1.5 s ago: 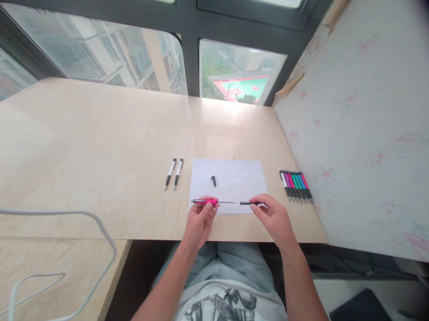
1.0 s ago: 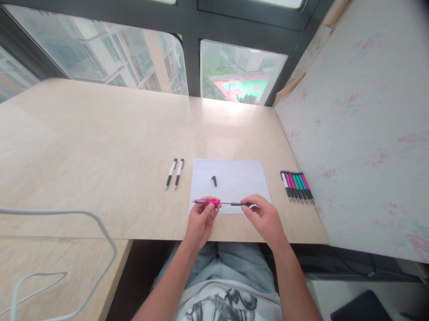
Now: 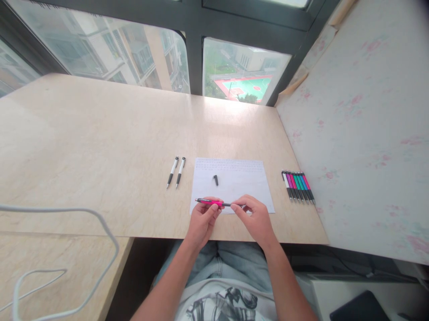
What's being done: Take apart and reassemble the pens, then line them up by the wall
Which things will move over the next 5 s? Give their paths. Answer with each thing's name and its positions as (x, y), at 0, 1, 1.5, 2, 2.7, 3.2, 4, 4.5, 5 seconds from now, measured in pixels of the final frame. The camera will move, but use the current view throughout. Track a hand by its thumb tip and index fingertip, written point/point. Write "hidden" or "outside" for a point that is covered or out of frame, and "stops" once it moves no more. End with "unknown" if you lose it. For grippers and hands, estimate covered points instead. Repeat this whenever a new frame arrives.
right hand: (234, 206)/(232, 209) (236, 206)/(235, 211) (238, 204)/(242, 219) (236, 208)/(234, 210) (236, 208)/(235, 210) (240, 207)/(234, 214) (235, 209)/(235, 214) (237, 208)/(236, 212) (236, 209)/(238, 218)

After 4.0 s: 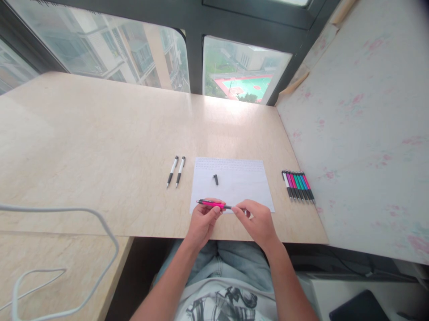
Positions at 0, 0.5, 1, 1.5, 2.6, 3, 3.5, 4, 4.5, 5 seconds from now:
black rubber pen grip: (217, 180) (217, 180) (217, 180) (217, 180) (217, 180) (217, 180) (217, 180) (217, 180) (216, 179) (247, 200)
left hand: (220, 207)/(219, 203) (220, 207)/(219, 202) (221, 208)/(221, 204) (222, 208)/(222, 204) (222, 208)/(222, 204) (222, 209)/(222, 204) (221, 207)/(221, 202) (213, 203)/(215, 201) stops
right hand: (235, 208)/(235, 214) (237, 208)/(236, 211) (236, 208)/(238, 217) (239, 206)/(241, 218) (237, 208)/(237, 215) (237, 206)/(237, 216) (236, 207)/(236, 214) (243, 194)/(235, 202) (221, 185)/(218, 177) (253, 202)/(249, 201)

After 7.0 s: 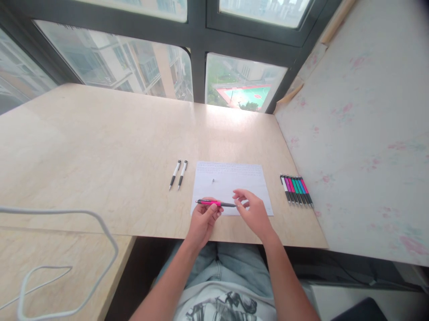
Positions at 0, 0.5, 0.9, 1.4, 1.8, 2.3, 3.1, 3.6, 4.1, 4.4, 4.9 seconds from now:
black rubber pen grip: (228, 205) (223, 203) (226, 201) (231, 206) (234, 207) (235, 210) (234, 209) (234, 210) (235, 212) (234, 212) (233, 215)
silver pen tip: (213, 181) (227, 191) (242, 201) (244, 206) (242, 208) hidden hidden hidden hidden hidden hidden
left hand: (216, 205)/(215, 202) (213, 205)/(213, 201) (215, 203)/(216, 201) (219, 207)/(220, 203) (222, 208)/(222, 205) stops
right hand: (237, 202)/(232, 193) (217, 184)/(213, 183) (243, 200)/(243, 199) (245, 208)/(244, 206) (243, 210)/(240, 208) (245, 206)/(241, 218) (242, 213)/(241, 220) (243, 209)/(243, 221) (243, 211)/(244, 223) (241, 213)/(240, 218) (239, 217)/(240, 227)

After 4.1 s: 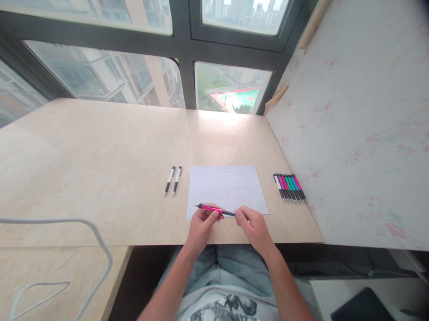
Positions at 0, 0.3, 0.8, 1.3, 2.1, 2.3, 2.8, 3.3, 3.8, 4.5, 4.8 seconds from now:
pink pen: (213, 210) (212, 210) (214, 208) (215, 206) (226, 201) (247, 192) (274, 185) stops
black rubber pen grip: (229, 213) (227, 213) (227, 216) (225, 216) (232, 212) (250, 202) (278, 192) stops
right hand: (237, 212)/(239, 224) (236, 214)/(235, 220) (234, 218)/(235, 229) (230, 223)/(224, 221) (234, 218)/(234, 219) (252, 208)/(252, 209) (280, 198)/(279, 198) (278, 197)/(278, 199) (281, 197)/(282, 199) stops

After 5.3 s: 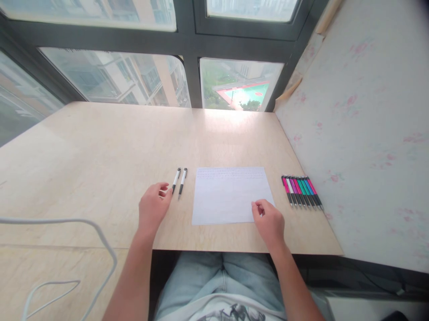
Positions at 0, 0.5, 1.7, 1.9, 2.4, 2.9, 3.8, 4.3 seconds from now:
white and black pen: (176, 178) (180, 177) (210, 210) (211, 215) stops
black rubber pen grip: (173, 188) hidden (226, 211) stops
left hand: (172, 190)/(170, 188) (179, 187)/(176, 190) (223, 215)/(222, 211) (220, 216)/(221, 215) (218, 214)/(219, 215) stops
right hand: (255, 205)/(255, 210) (247, 208)/(246, 213) (235, 208)/(232, 223) (236, 212)/(238, 230) (237, 215)/(238, 228) (238, 213)/(235, 223) (240, 214)/(234, 213) (236, 216)/(232, 216)

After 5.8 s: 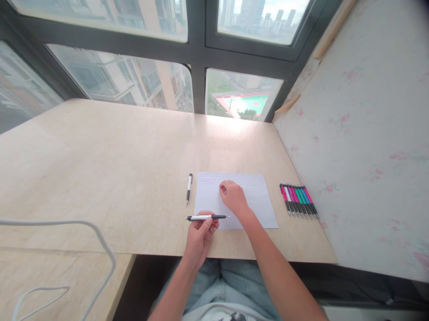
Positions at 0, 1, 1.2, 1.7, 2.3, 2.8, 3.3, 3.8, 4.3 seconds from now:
white and black pen: (204, 218) (208, 216) (208, 214) (210, 211) (209, 212) (215, 217) stops
black rubber pen grip: (219, 217) (234, 223) (245, 213) (228, 188) (222, 192) stops
left hand: (212, 218)/(213, 216) (216, 219)/(216, 216) (214, 216)/(215, 212) (215, 213)/(217, 211) (216, 213)/(217, 213) (223, 219)/(223, 218) stops
right hand: (224, 191)/(220, 192) (238, 226)/(234, 225) (248, 219)/(245, 217) (228, 192)/(227, 190) (236, 207)/(234, 222) (240, 216)/(239, 230) (239, 214)/(236, 230) (236, 220)/(234, 231) (233, 218)/(234, 233)

